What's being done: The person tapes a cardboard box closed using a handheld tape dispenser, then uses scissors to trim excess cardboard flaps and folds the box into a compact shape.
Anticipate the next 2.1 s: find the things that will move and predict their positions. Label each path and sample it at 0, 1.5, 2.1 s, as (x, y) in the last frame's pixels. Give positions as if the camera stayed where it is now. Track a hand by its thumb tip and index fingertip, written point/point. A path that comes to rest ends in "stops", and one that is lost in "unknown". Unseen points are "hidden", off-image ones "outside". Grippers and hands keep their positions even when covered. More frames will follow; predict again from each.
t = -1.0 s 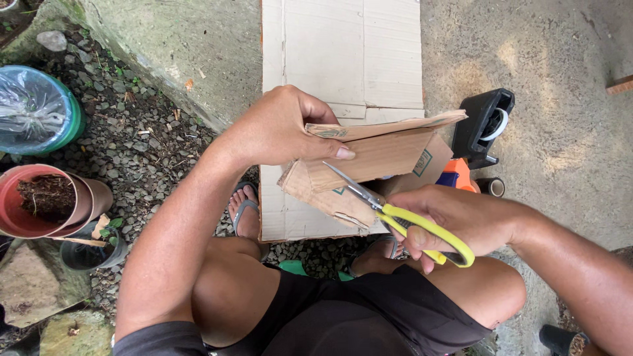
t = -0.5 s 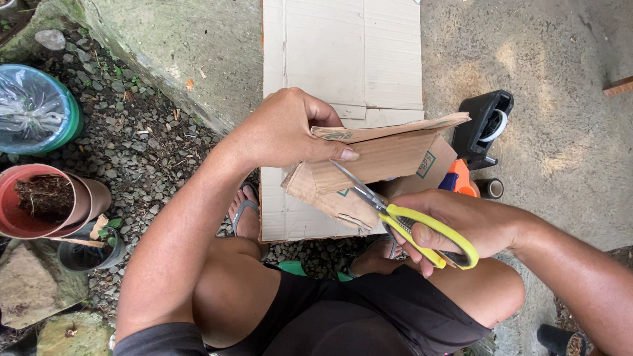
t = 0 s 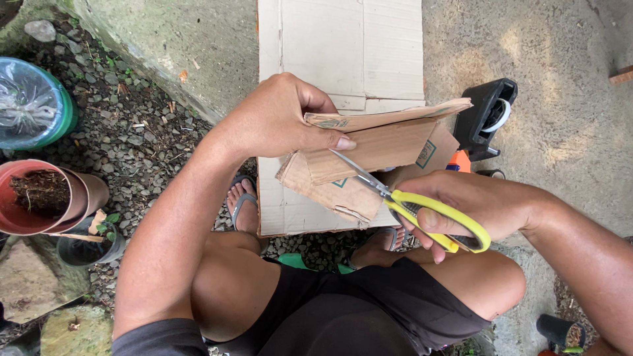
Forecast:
left hand: (345, 147)/(332, 127) (343, 151)/(331, 138) (347, 153)/(335, 139)
right hand: (417, 219)/(410, 230) (392, 220)/(400, 237) (385, 219)/(391, 242)

